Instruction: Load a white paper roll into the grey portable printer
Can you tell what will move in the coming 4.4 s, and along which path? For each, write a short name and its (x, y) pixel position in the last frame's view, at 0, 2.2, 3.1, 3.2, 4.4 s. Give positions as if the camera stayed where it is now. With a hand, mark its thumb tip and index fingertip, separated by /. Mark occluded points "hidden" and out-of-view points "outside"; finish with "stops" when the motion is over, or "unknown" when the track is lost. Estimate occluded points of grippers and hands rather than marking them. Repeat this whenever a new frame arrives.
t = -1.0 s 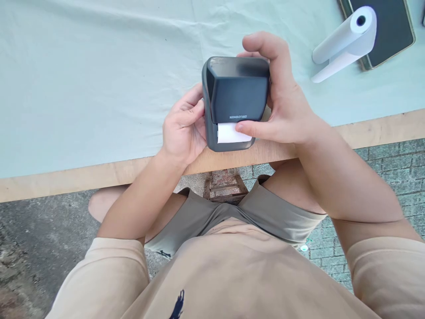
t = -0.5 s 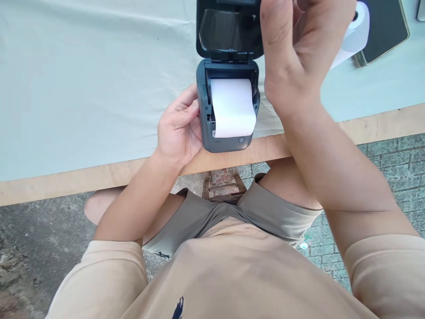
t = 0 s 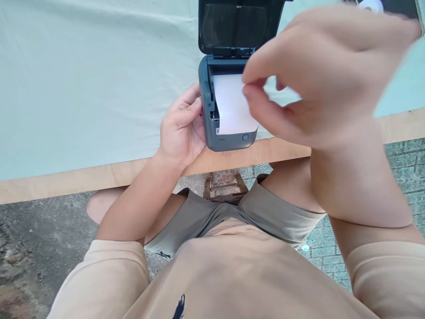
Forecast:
white paper roll with wide black core: (232, 97) (332, 8) (281, 52) stops
white paper roll with narrow core: (371, 6) hidden (353, 27) (353, 27) (267, 89)
right hand: (242, 75)/(233, 89) (301, 42)/outside unknown

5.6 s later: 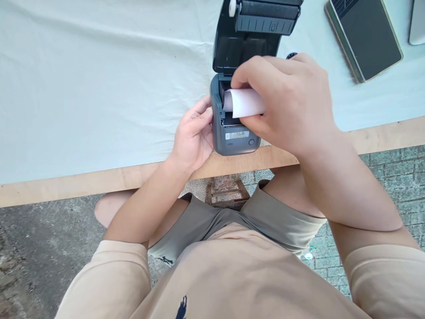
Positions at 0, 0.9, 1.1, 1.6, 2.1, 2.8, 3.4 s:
grey portable printer: (236, 108) (236, 107) (236, 106) (240, 109) (237, 113) (237, 114) (239, 117)
white paper roll with narrow core: (244, 102) (238, 115) (239, 116) (242, 129) (242, 139) (240, 140) (240, 144)
left hand: (213, 107)/(227, 98) (231, 121)/(227, 102) (236, 128)/(226, 101) (235, 136)/(228, 104) (231, 123)/(228, 98) (228, 121)/(229, 101) (231, 129)/(229, 103)
right hand: (252, 99)/(239, 90) (234, 162)/(240, 146) (277, 126)/(265, 123) (260, 106)/(251, 84) (249, 115)/(247, 103) (245, 119)/(252, 78) (241, 131)/(246, 79)

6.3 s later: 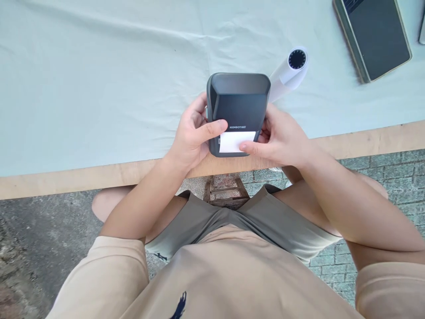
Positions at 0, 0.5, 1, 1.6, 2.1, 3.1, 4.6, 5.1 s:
grey portable printer: (237, 114) (237, 112) (239, 112) (241, 108) (235, 109) (240, 107) stops
white paper roll with narrow core: (236, 142) (237, 140) (239, 139) (243, 113) (238, 113) hidden (320, 74) (320, 74)
left hand: (230, 118)/(226, 101) (208, 99)/(225, 105) (211, 93)/(223, 101) (212, 99)/(227, 98) stops
right hand: (236, 149)/(242, 120) (241, 141)/(244, 120) (248, 131)/(245, 116) (303, 58)/(312, 32) (242, 107)/(249, 105) unknown

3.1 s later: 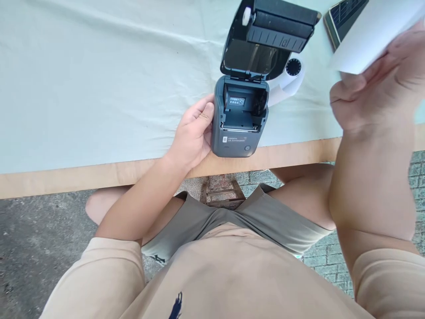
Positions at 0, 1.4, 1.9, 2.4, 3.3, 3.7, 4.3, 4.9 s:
white paper roll with wide black core: (286, 81) (288, 78) (289, 74) (296, 95) (246, 107) (249, 108) (241, 114) (242, 113)
left hand: (213, 102)/(229, 98) (214, 101)/(227, 104) (213, 100)/(229, 103) (213, 99)/(226, 100) (215, 98)/(230, 100) (215, 98)/(231, 101) (222, 108)/(230, 105) (233, 132)/(229, 96)

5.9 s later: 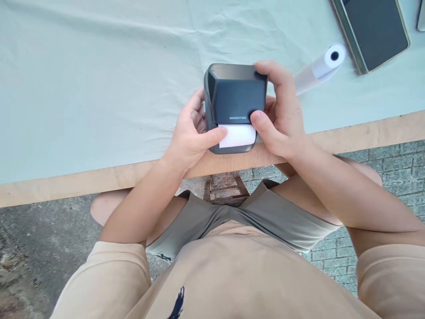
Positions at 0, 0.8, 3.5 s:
white paper roll with wide black core: (237, 135) (236, 140) (233, 111)
left hand: (232, 131)/(223, 93) (228, 117)/(223, 92) (205, 101)/(220, 88)

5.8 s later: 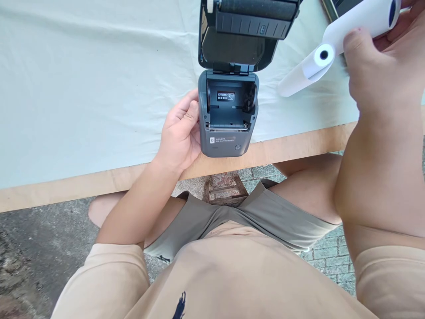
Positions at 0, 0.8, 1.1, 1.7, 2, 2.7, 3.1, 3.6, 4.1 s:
white paper roll with narrow core: (307, 70) (307, 71) (308, 71) (305, 75) (322, 68) (232, 100) (223, 102) (222, 107) (222, 106)

